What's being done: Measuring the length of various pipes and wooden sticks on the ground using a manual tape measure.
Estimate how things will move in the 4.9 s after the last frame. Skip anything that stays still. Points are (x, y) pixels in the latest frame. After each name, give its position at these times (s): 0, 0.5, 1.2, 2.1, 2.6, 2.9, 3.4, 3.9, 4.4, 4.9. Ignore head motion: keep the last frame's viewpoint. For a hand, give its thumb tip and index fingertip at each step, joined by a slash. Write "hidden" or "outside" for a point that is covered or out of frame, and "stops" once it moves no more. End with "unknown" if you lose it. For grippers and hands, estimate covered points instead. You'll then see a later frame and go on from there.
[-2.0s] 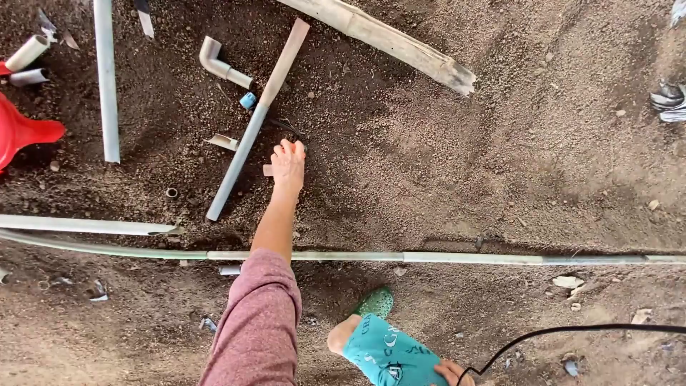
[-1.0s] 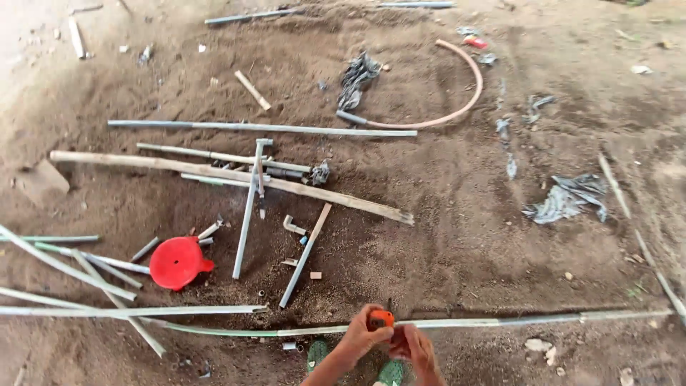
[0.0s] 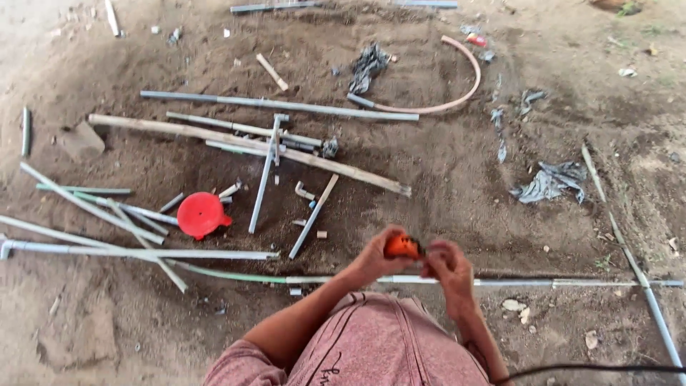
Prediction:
orange tape measure: (402, 247) (376, 229) (364, 231) (357, 224) (362, 227) (328, 214) (332, 243) (334, 262) (326, 262) (379, 291)
left hand: (409, 265)/(408, 241) (384, 248)/(379, 219) (359, 218)/(369, 209) (355, 237)/(366, 206) (360, 225)/(370, 210) (327, 212)/(329, 204) (328, 231)/(336, 234) (349, 259)/(346, 262) (340, 255)/(341, 252) (396, 285)/(396, 285)
right hand: (431, 255)/(430, 247) (402, 229)/(400, 222) (384, 234)/(385, 229) (380, 236)/(383, 233) (382, 237)/(386, 236) (394, 248)/(395, 245) (398, 235)/(398, 235) (395, 240)/(394, 241) (375, 260)/(370, 262) (413, 286)/(413, 295)

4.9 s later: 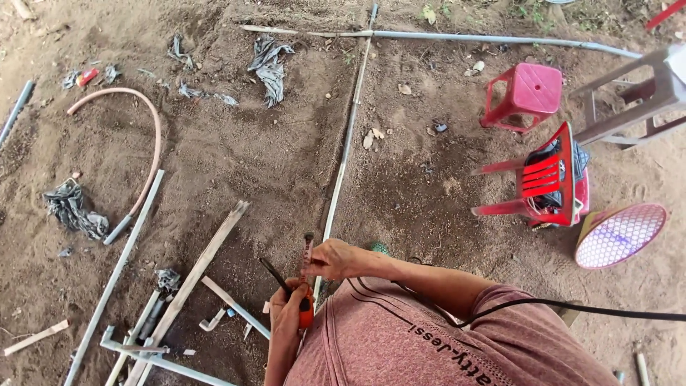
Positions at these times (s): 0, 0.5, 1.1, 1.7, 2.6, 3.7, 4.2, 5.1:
orange tape measure: (304, 308) (351, 255) (352, 203) (342, 121) (400, 39) outside outside (408, 23)
left hand: (304, 286)/(305, 285) (354, 233)/(356, 230) (362, 186)/(364, 191) (353, 111)/(356, 110) (410, 26)/(411, 30) outside outside (417, 27)/(410, 33)
right hand: (305, 273)/(316, 272) (364, 209)/(370, 215) (401, 147)/(395, 155) (414, 61)/(415, 72) (434, 7)/(431, 17) outside outside (457, 8)/(453, 11)

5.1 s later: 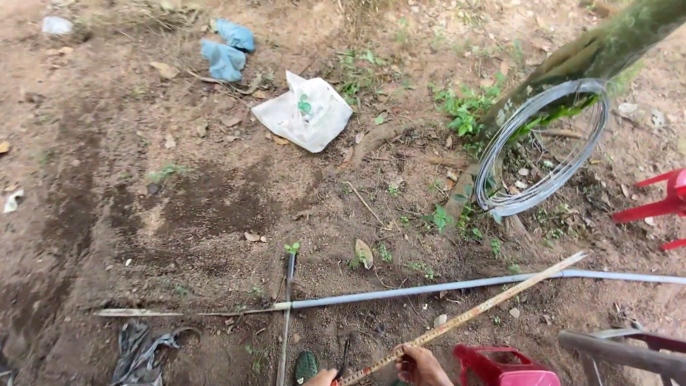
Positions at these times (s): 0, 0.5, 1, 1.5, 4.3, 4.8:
orange tape measure: (333, 382) (334, 308) (303, 289) (279, 295) (215, 314) (245, 311)
left hand: outside/(340, 382) (343, 309)/(340, 305) (305, 288)/(303, 279) (278, 291)/(275, 285) (216, 309)/(210, 305) (249, 310)/(244, 308)
right hand: (404, 344)/(400, 352) (396, 297)/(392, 304) (432, 281)/(430, 283) (439, 276)/(437, 278) unknown

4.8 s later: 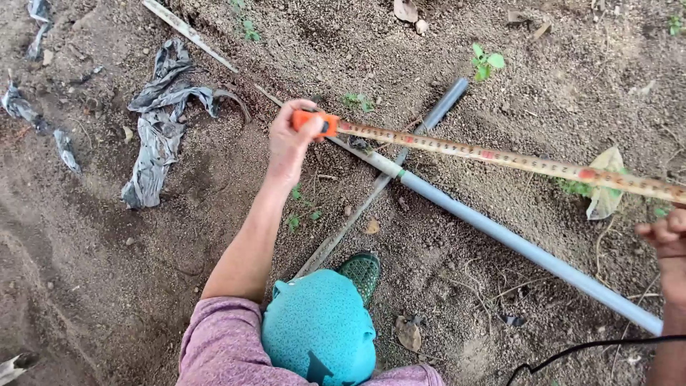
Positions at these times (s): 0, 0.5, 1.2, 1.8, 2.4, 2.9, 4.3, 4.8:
orange tape measure: (316, 123) (376, 202) outside outside outside outside outside outside
left hand: (323, 120)/(316, 111) (376, 225)/(385, 205) outside outside outside outside outside outside
right hand: outside/(682, 225) (609, 146)/(597, 158) (635, 174)/(618, 194) outside outside outside outside outside

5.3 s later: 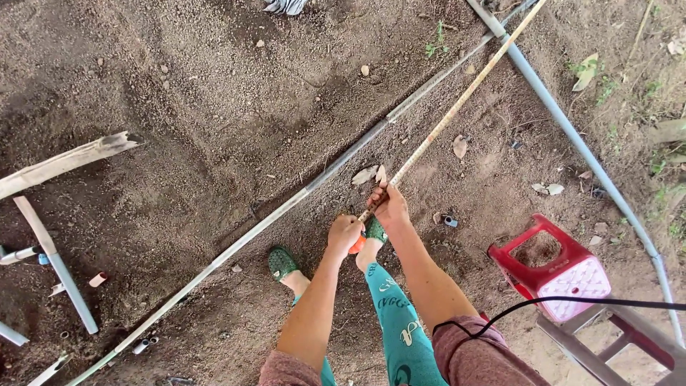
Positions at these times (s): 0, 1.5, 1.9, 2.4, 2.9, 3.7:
orange tape measure: (356, 242) (302, 261) (223, 299) (230, 272) (234, 258) (234, 260)
left hand: (365, 230)/(367, 234) (313, 251)/(311, 252) (230, 287)/(233, 287) (235, 261)/(238, 260) (242, 257)/(246, 256) (239, 260)/(241, 260)
right hand: (391, 185)/(383, 185) (377, 177)/(371, 177) (363, 170)/(359, 169) (357, 159)/(358, 163) (359, 160)/(356, 162) (359, 156)/(353, 159)

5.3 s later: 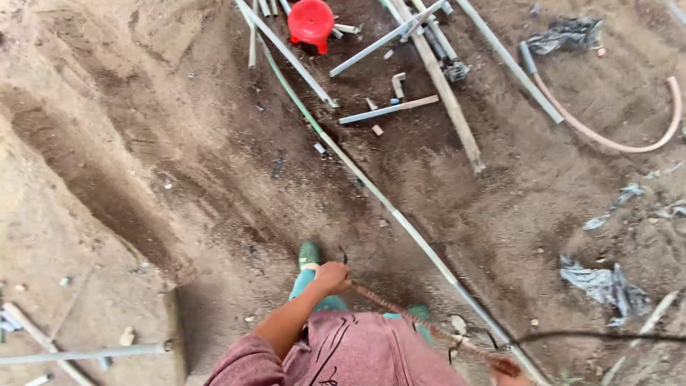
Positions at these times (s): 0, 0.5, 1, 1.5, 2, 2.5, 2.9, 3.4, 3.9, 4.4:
orange tape measure: (341, 281) (296, 209) (272, 126) (221, 44) (173, 5) outside outside outside (239, 27) (264, 27)
left hand: (347, 283)/(343, 283) (292, 204)/(287, 207) (272, 110)/(265, 110) (219, 34)/(217, 38) outside outside outside outside (246, 35)/(245, 38) (264, 29)/(266, 32)
right hand: (486, 362)/(491, 363) (468, 298)/(474, 299) (413, 242)/(420, 234) (344, 178)/(348, 169) (290, 132)/(287, 126) (271, 119)/(270, 111) (233, 31)/(233, 22) (268, 63)/(267, 56) (283, 125)/(282, 120) (296, 120)/(295, 118)

